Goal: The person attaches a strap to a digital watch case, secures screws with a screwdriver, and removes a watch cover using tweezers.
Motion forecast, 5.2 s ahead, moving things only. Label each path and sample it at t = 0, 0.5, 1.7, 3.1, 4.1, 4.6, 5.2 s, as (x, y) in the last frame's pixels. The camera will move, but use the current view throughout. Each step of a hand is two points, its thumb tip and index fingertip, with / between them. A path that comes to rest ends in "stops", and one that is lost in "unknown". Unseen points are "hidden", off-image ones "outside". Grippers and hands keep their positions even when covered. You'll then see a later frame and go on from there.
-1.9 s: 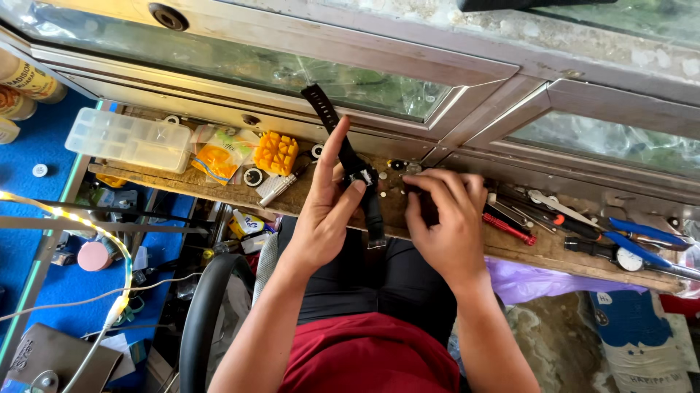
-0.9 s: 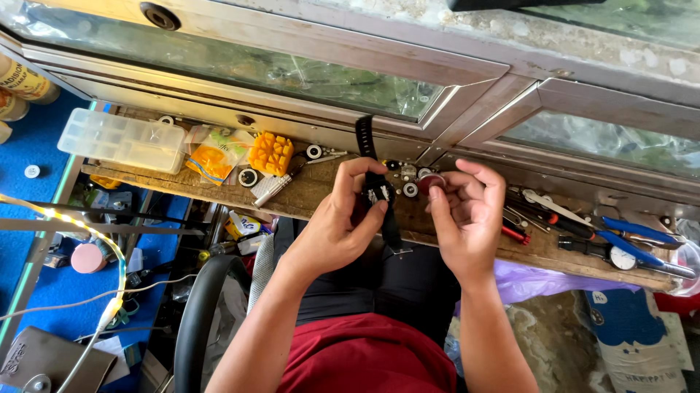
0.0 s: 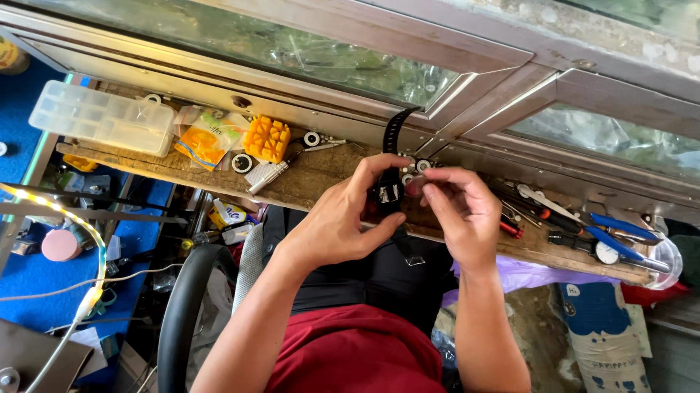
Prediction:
black digital wristwatch: (389, 193) (389, 195) (389, 196) (388, 187) (413, 198) (401, 186) (405, 183)
round metal watch back cover: (417, 187) (400, 196) (391, 194) (387, 185) (415, 199) hidden hidden
left hand: (401, 218)/(406, 158) (406, 223)/(409, 158) (405, 220)/(409, 158) (398, 198)/(407, 149) (398, 210)/(410, 195) (387, 192)/(384, 179) (386, 180)/(388, 175)
right hand: (429, 190)/(432, 172) (410, 196)/(413, 184) (398, 194)/(403, 178) (400, 181)/(403, 177) (422, 190)/(426, 181) (412, 201)/(411, 189) (422, 187)/(414, 178)

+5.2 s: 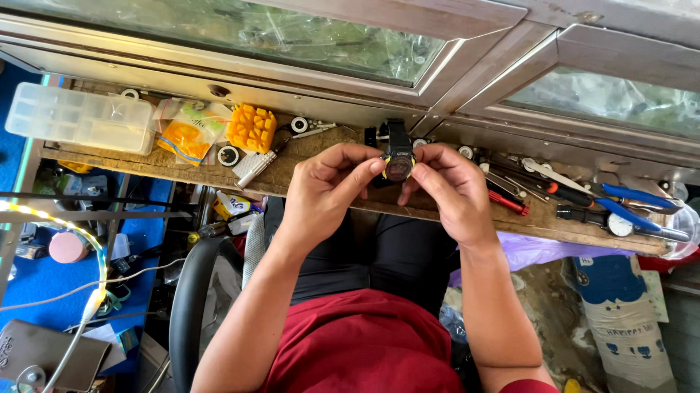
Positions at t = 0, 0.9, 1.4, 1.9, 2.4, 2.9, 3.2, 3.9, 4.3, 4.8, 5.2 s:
black digital wristwatch: (398, 166) (406, 193) (384, 196) (372, 178) (374, 189) (374, 189) (371, 187) stops
left hand: (377, 165)/(380, 159) (392, 200)/(393, 184) (362, 201)/(373, 190) (353, 202)/(356, 204) (370, 226)/(379, 162) (382, 236)/(389, 170) (379, 231)/(381, 161) (383, 219)/(375, 148) (383, 221)/(362, 177) (384, 222)/(357, 178) (384, 222)/(355, 181)
right hand: (417, 169)/(409, 160) (422, 195)/(424, 179) (385, 212)/(393, 202) (378, 187)/(376, 175) (388, 188)/(381, 174) (400, 177)/(396, 164) (399, 172)/(395, 151) (494, 199)/(499, 186) (486, 186)/(485, 180) (509, 196)/(506, 188) (526, 198)/(525, 187)

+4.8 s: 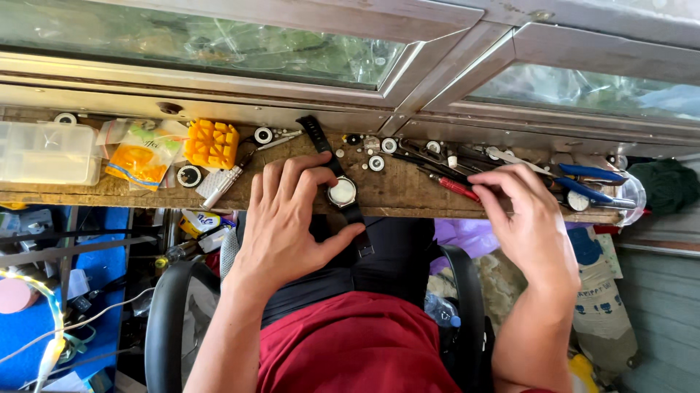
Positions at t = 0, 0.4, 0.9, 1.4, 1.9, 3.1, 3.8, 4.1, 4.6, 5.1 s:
round metal watch back cover: (341, 192) (341, 192) (341, 192) (341, 192) (341, 192) (341, 192) (341, 192) (341, 192) (340, 189) (406, 177)
black tweezers: hidden hidden (485, 191) (448, 205) (414, 209) (377, 233) (374, 256) (401, 230) (416, 201) (429, 175)
left hand: (362, 227)/(329, 186) (361, 227)/(327, 189) (361, 228)/(325, 189) (359, 230)/(332, 192) (360, 229)/(329, 178) (349, 223)/(323, 181) (347, 229)/(326, 183) (356, 229)/(327, 176) (348, 222)/(322, 173) (359, 228)/(322, 177)
right hand: (478, 187)/(474, 179) (494, 187)/(492, 177) (484, 183)/(483, 178) (413, 195)/(405, 192) (381, 207)/(385, 205) (352, 225)/(348, 223) (350, 241)/(348, 237) (376, 214)/(375, 216) (333, 202)/(344, 176) (404, 180)/(415, 174)

